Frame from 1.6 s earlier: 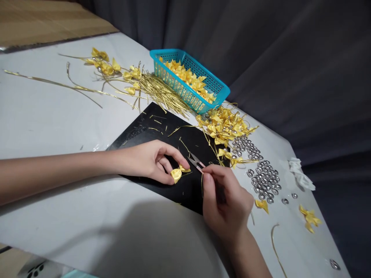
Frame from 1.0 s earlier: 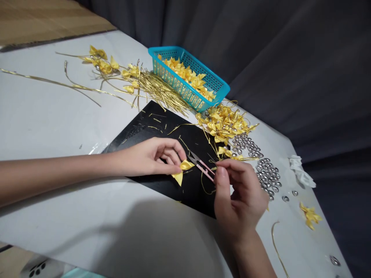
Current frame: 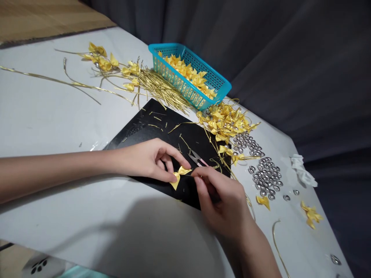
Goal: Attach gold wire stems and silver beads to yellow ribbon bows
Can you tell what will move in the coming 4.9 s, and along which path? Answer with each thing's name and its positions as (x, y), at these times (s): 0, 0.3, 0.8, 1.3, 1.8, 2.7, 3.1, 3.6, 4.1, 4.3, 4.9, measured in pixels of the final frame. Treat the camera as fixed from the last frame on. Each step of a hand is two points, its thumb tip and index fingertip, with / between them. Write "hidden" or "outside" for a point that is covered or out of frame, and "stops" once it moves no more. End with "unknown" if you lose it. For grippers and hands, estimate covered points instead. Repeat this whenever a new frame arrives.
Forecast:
yellow ribbon bow: (179, 175) (179, 175) (178, 175) (174, 179) (172, 177) (192, 162) (192, 161) (185, 163) (181, 169) (179, 172) (176, 177)
needle with gold thread: (190, 175) (190, 176) (187, 177) hidden hidden (193, 172) (193, 170) (190, 169) (188, 167) (185, 168) (185, 170)
left hand: (178, 183)/(188, 171) (178, 180)/(189, 171) (179, 181)/(189, 173) (176, 185)/(181, 183) (175, 183)/(180, 180) (185, 168)/(186, 165) (178, 168)/(187, 172) (185, 166)/(189, 161) (181, 170)/(191, 165) (179, 172)/(191, 169) (175, 179)/(187, 178)
right hand: (200, 179)/(192, 183) (199, 179)/(191, 181) (195, 187)/(187, 189) (188, 187)/(180, 187) (185, 186)/(176, 182) (195, 179)/(195, 172) (196, 178)/(193, 172) (195, 174)/(190, 170) (196, 173)/(187, 167) (196, 176)/(186, 168) (186, 188)/(177, 175)

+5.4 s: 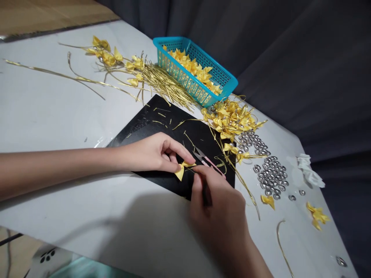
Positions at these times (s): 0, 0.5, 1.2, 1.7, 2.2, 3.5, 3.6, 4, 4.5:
yellow ribbon bow: (182, 168) (180, 173) (181, 172) (179, 170) (180, 169) (178, 170) (178, 170) (176, 172) (177, 180)
left hand: (178, 171)/(194, 166) (181, 173)/(194, 173) (181, 172)/(187, 173) (179, 173)/(188, 169) (178, 171)/(190, 166) (176, 173)/(189, 169) (176, 172)/(188, 168) (175, 174)/(189, 171) (173, 181)/(187, 180)
right hand: (200, 178)/(191, 172) (194, 186)/(186, 176) (193, 178)/(186, 172) (200, 176)/(192, 174) (198, 176)/(192, 173) (196, 180)/(186, 171) (195, 181)/(186, 173) (193, 182)/(183, 176) (185, 185)/(177, 183)

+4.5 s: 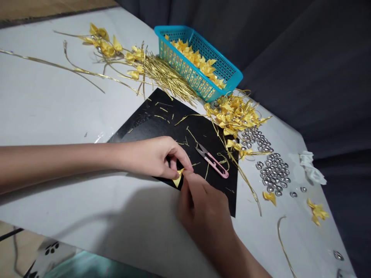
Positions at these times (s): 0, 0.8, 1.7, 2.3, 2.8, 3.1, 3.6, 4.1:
yellow ribbon bow: (179, 176) (183, 172) (190, 170) (190, 175) (191, 171) (193, 172) (191, 176) (190, 177)
left hand: (176, 177)/(190, 176) (177, 168)/(196, 176) (188, 174)/(202, 165) (188, 179)/(204, 170) (188, 175)/(205, 165) (188, 179)/(210, 164) (186, 182)/(210, 170) (185, 184)/(206, 171)
right hand: (188, 181)/(180, 179) (189, 179)/(186, 176) (197, 181)/(194, 183) (194, 186)/(192, 181) (220, 176)/(216, 172) (192, 173)/(185, 171) (187, 178)/(181, 178) (191, 174)/(187, 182)

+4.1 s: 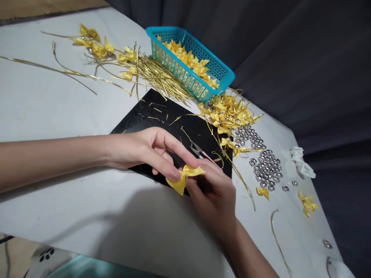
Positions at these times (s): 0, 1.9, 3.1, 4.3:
yellow ribbon bow: (184, 175) (160, 183) stops
needle with gold thread: (187, 177) (192, 171) (192, 156) (188, 159)
silver bead: hidden hidden (239, 145) (200, 155)
left hand: (178, 182)/(198, 168) (196, 161)/(174, 178) (191, 156)/(182, 169) (186, 160)/(169, 172)
right hand: (185, 172)/(181, 181) (221, 165)/(216, 165) (245, 145)/(234, 143) (203, 155)/(199, 154)

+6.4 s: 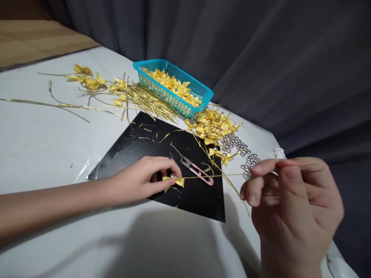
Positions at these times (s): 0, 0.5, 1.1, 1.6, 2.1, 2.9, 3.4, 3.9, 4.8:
yellow ribbon bow: (173, 181) (180, 193) (175, 178) (171, 187) (173, 177) (178, 176) (174, 171) stops
needle with gold thread: (226, 175) (212, 175) (211, 167) (225, 182) (219, 180) (205, 182) (197, 183) (185, 190) (195, 193)
silver bead: (173, 177) (178, 187) (179, 172) (178, 184) (175, 177) (182, 180) (173, 179) (171, 180) (176, 178)
left hand: (177, 180)/(179, 182) (177, 204)/(182, 187) (177, 175)/(175, 176) (174, 176)/(169, 179) (171, 184)/(175, 174) (173, 179)/(178, 178) (170, 173)/(172, 171) (173, 176)/(175, 174) (173, 172)/(171, 175)
right hand: (285, 164)/(283, 168) (260, 151)/(261, 155) (251, 152)/(257, 156) (276, 162)/(273, 163) (272, 176)/(274, 172) unknown

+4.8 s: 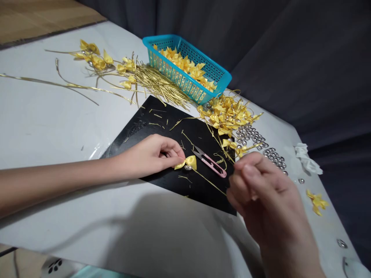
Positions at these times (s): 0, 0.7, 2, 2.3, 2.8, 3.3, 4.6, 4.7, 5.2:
yellow ribbon bow: (186, 163) (188, 172) stops
needle with gold thread: (213, 185) (230, 183) (214, 184) (201, 185) (195, 180) (194, 181) (193, 178) stops
silver bead: (188, 168) (197, 176) (189, 175) (187, 175) (186, 178) stops
left hand: (185, 161)/(183, 165) (185, 172)/(183, 175) (184, 172)/(184, 174) (185, 170)/(183, 174) (184, 171)/(181, 175) (184, 171)/(181, 176) (189, 167)/(185, 173) stops
right hand: (241, 163)/(236, 172) (303, 156)/(301, 161) (243, 176)/(238, 175) (212, 179)/(208, 190) (205, 180)/(201, 190) (202, 182)/(197, 192) (200, 183)/(194, 191) (200, 183)/(194, 192) (197, 182)/(191, 185)

